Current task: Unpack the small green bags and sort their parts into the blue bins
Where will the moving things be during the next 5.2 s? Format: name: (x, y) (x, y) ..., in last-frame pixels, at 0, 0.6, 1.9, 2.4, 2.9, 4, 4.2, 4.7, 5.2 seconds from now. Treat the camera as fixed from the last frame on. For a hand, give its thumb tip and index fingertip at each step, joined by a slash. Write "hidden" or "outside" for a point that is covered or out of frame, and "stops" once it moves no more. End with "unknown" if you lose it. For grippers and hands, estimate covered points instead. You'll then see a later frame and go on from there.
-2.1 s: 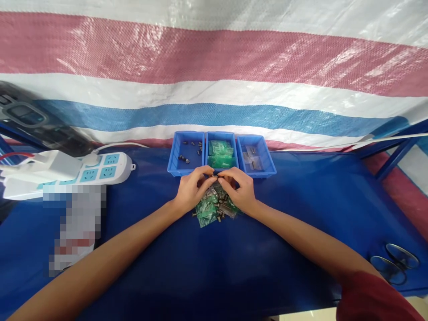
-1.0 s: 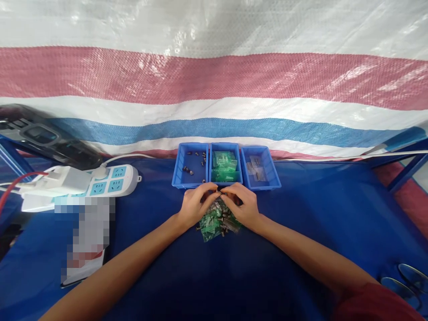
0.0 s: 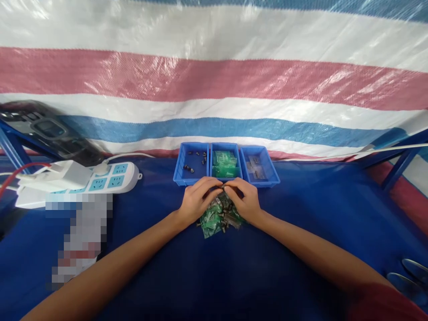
left hand: (220, 193)/(222, 187) (217, 192)/(218, 186) (220, 194)/(219, 197) (219, 194)/(224, 187) (220, 195)/(223, 191) (217, 194)/(219, 186) (220, 195)/(222, 185) (218, 193)/(219, 186) (215, 190)/(218, 181)
right hand: (227, 190)/(223, 191) (230, 187)/(224, 190) (223, 199)/(222, 195) (228, 192)/(226, 195) (227, 192)/(225, 197) (225, 194)/(222, 191) (227, 191)/(224, 191) stops

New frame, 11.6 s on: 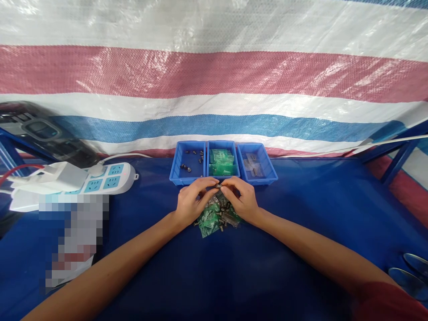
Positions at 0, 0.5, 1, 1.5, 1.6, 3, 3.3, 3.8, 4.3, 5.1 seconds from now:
small black and metal connector: (219, 185) (220, 187) (219, 187) (219, 187) (220, 188) (217, 192) (218, 188) (211, 171) (188, 167) (188, 167)
left hand: (216, 191)/(216, 184) (217, 193)/(217, 186) (216, 192)/(215, 184) (214, 192)/(220, 188) (214, 192)/(218, 187) (213, 193)/(215, 188) (212, 191)/(216, 186) (210, 175)/(211, 170) (188, 163)/(190, 163) (187, 166)/(190, 167)
right hand: (223, 188)/(221, 188) (224, 188)/(221, 190) (223, 189)/(220, 187) (222, 189)/(219, 189) (224, 187)/(221, 190) (218, 197)/(215, 191) (221, 193)/(219, 190) (226, 186)/(220, 187) stops

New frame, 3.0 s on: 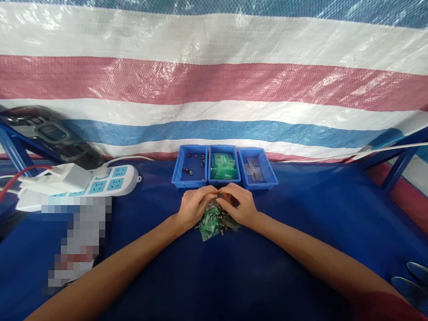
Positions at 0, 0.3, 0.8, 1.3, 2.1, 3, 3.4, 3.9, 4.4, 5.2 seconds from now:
small black and metal connector: (218, 194) (219, 191) (213, 174) (191, 170) stops
left hand: (214, 196)/(216, 191) (213, 194)/(218, 189) (212, 178)/(213, 173) (190, 166)/(192, 166) (189, 169)/(192, 170) (189, 169)/(192, 167) (195, 165)/(195, 165) (199, 196)/(200, 198) (217, 192)/(221, 189) (213, 191)/(215, 194)
right hand: (219, 200)/(217, 194) (222, 195)/(220, 192) (228, 189)/(222, 190) (226, 189)/(220, 192) (226, 189)/(219, 192) (225, 189)/(219, 191) (226, 189)/(219, 192) (226, 189)/(219, 191) (227, 187)/(220, 190) (223, 195)/(219, 190)

